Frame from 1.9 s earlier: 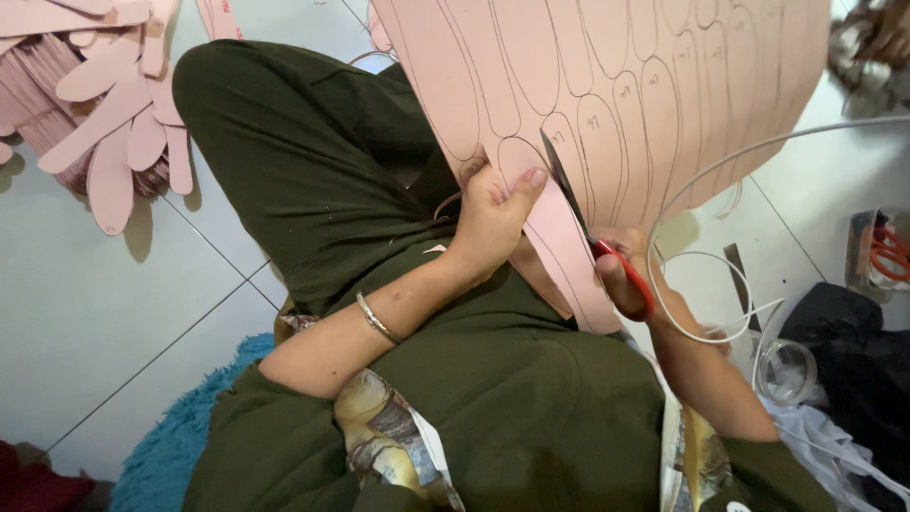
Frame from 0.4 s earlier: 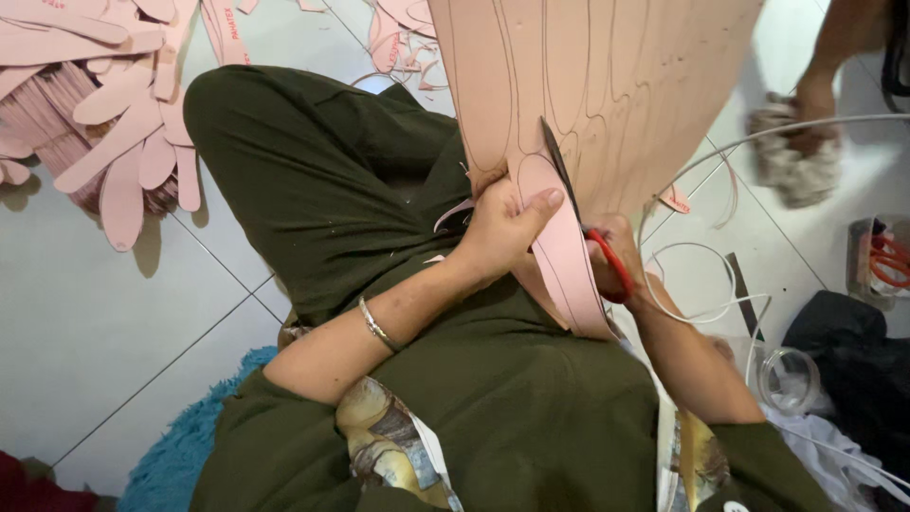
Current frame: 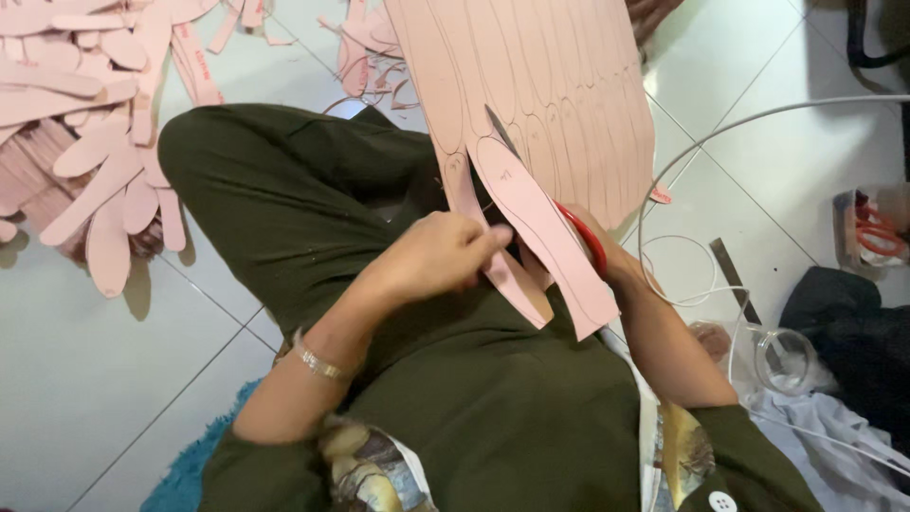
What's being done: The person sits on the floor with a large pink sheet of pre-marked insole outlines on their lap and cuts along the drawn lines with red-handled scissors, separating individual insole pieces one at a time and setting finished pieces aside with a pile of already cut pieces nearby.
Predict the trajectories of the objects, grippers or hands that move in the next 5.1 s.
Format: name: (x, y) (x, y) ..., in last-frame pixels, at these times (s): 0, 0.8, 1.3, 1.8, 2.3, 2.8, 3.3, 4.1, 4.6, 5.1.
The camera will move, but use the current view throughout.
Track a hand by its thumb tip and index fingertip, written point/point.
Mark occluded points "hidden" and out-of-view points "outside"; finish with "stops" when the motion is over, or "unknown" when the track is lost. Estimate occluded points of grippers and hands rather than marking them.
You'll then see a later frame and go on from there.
large pink sheet with insole outlines: (533, 121) (562, 114) (568, 111) (566, 110) (553, 88) (559, 79) (537, 80) (505, 82) (499, 66) (431, 72)
red-handled scissors: (547, 196) (548, 201) (551, 204) (571, 209) (590, 233) (623, 168) (609, 171) (577, 199) (585, 166) (597, 266)
left hand: (502, 237)/(479, 269) (834, 441)/(865, 386) (714, 315)/(775, 225) (477, 156)/(483, 161) (467, 57)/(474, 57) outside unknown
right hand: (538, 224)/(528, 227) (556, 240)/(538, 245) (541, 212)/(522, 216) (548, 208)/(529, 216) (587, 263)/(575, 257) (591, 206)/(587, 168) (589, 181)/(575, 176) (561, 214)/(576, 185) (560, 189)/(590, 150) (590, 293)/(572, 265)

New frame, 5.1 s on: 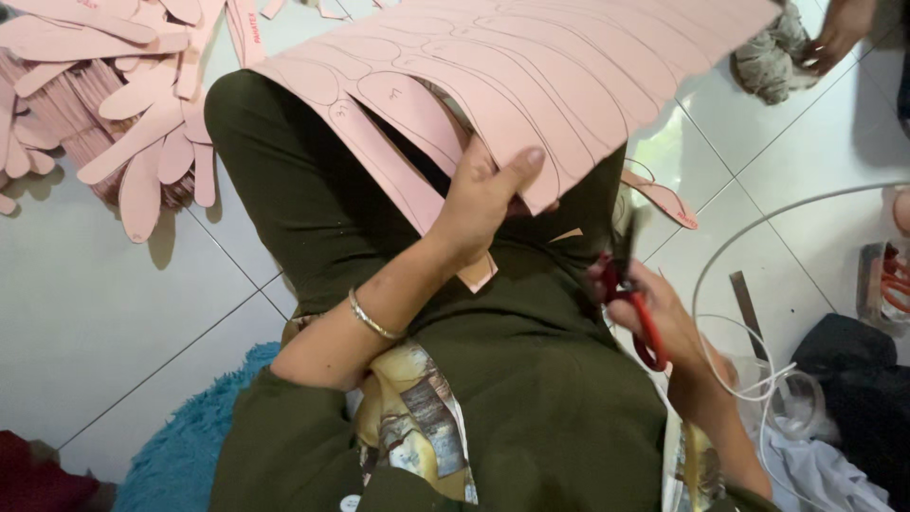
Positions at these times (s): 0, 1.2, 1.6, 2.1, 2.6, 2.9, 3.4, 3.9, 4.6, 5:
large pink sheet with insole outlines: (491, 60) (421, 79) (442, 76) (501, 72) (494, 76) (538, 72) (533, 61) (582, 64) (587, 55) (487, 45)
red-handled scissors: (623, 277) (600, 272) (606, 275) (600, 289) (599, 285) (603, 292) (602, 289) (607, 292) (614, 291) (634, 293)
left hand: (536, 153)/(542, 140) (571, 228)/(576, 225) (570, 234)/(574, 237) (552, 226)/(552, 191) (556, 237)/(562, 221) (570, 251)/(572, 230) (545, 192)/(538, 145) (556, 222)/(561, 189) (562, 218)/(563, 169) (501, 146)/(501, 112)
right hand: (613, 303)/(596, 273) (597, 301)/(575, 276) (600, 309)/(591, 299) (598, 325)/(579, 302) (590, 321)/(597, 321) (599, 319)/(579, 310) (591, 312)/(593, 312) (593, 319)/(595, 313) (590, 307)/(596, 304) (669, 330)/(618, 318)

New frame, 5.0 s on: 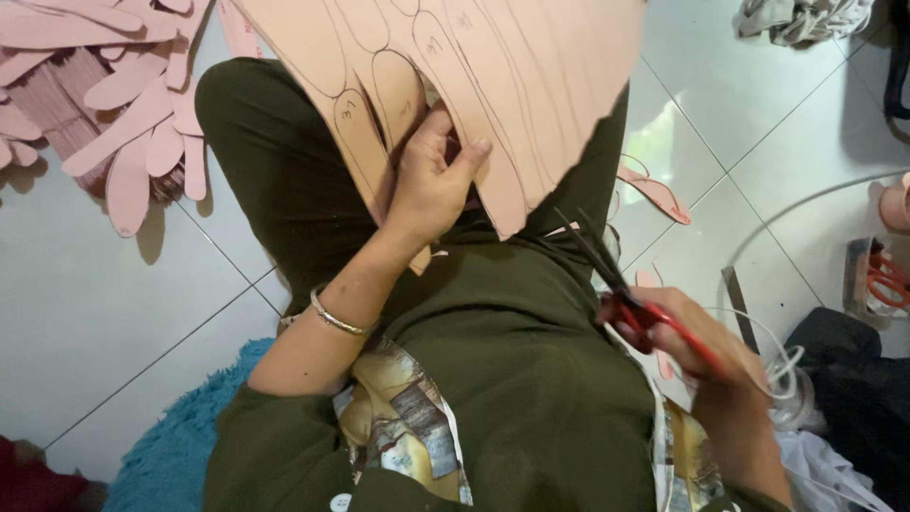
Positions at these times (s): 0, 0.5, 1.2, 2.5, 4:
large pink sheet with insole outlines: (476, 43) (538, 59) (560, 83) (585, 73) (583, 66)
red-handled scissors: (621, 292) (610, 274) (608, 277) (590, 266) (589, 267)
left hand: (490, 144)/(491, 110) (522, 179)/(521, 120) (526, 178)/(523, 130) (552, 159)/(551, 126) (535, 157)/(539, 144)
right hand: (654, 329)/(606, 316) (657, 306)/(610, 324) (650, 279)/(603, 318) (619, 287)/(589, 313) (599, 296)/(576, 286)

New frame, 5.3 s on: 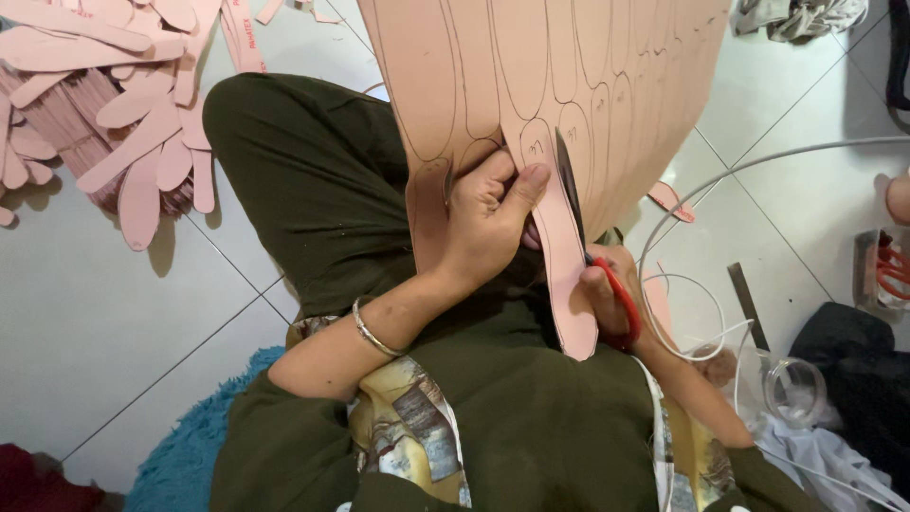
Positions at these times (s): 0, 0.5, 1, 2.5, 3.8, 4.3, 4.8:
large pink sheet with insole outlines: (562, 92) (553, 94) (550, 90) (551, 46) (518, 24) (496, 35) (511, 51)
red-handled scissors: (586, 253) (580, 239) (580, 219) (606, 260) (603, 250) (604, 249) (584, 246)
left hand: (540, 170)/(552, 172) (538, 167)/(547, 173) (541, 167)/(551, 172) (524, 150)/(529, 151) (549, 193)/(556, 182) (515, 205)/(535, 170) (514, 151)/(531, 160)
right hand: (591, 271)/(575, 280) (593, 250)/(558, 263) (600, 226)/(536, 229) (620, 285)/(607, 299) (611, 284)/(582, 272) (597, 267)/(596, 289) (582, 270)/(588, 280)

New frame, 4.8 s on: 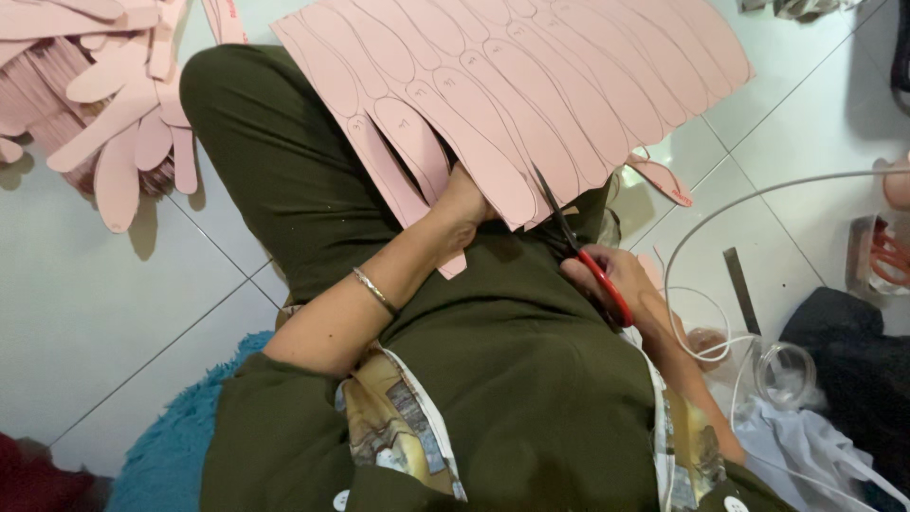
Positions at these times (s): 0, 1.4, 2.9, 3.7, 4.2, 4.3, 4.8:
large pink sheet with insole outlines: (505, 57) (518, 63) (546, 64) (536, 67) (517, 70) (512, 72) (531, 66)
left hand: (507, 153)/(523, 161) (539, 196)/(540, 206) (507, 203)/(531, 182) (516, 162)/(518, 154) (512, 163)/(516, 163) stops
right hand: (569, 265)/(575, 274) (555, 253)/(572, 271) (563, 247)/(569, 258) (557, 257)/(561, 259) (560, 262)/(557, 260) (557, 261)/(556, 258) (551, 263)/(554, 265)

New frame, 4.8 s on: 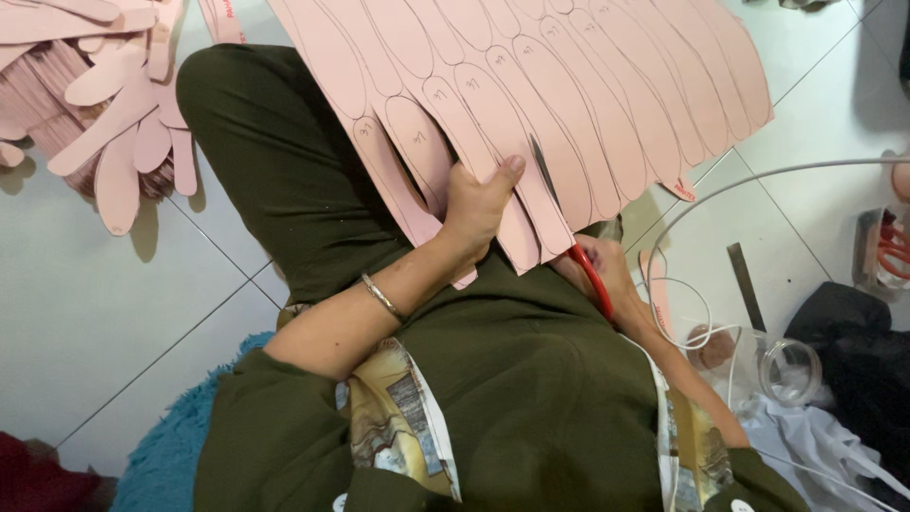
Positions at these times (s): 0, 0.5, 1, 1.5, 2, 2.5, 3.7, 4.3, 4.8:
large pink sheet with insole outlines: (533, 60) (464, 59) (463, 60) (485, 55) (492, 52) (504, 57) (547, 55) (526, 69) (541, 71)
red-handled scissors: (570, 236) (634, 268) (608, 234) (616, 216) (620, 215) (608, 225) (590, 216) (589, 216) (585, 222)
left hand: (519, 160)/(520, 158) (490, 140)/(489, 147) (501, 148)/(496, 146) (499, 147)/(509, 162) (498, 142)/(500, 171) (516, 154)/(521, 161) (541, 141)/(536, 125) (538, 159)/(526, 136) (540, 159)/(532, 141)
right hand: (555, 260)/(557, 262) (679, 318)/(620, 303) (638, 253)/(603, 280) (663, 218)/(619, 267) (670, 206)/(630, 245) (647, 224)/(618, 265) (622, 213)/(567, 261) (628, 219)/(580, 267) (600, 229)/(601, 269)

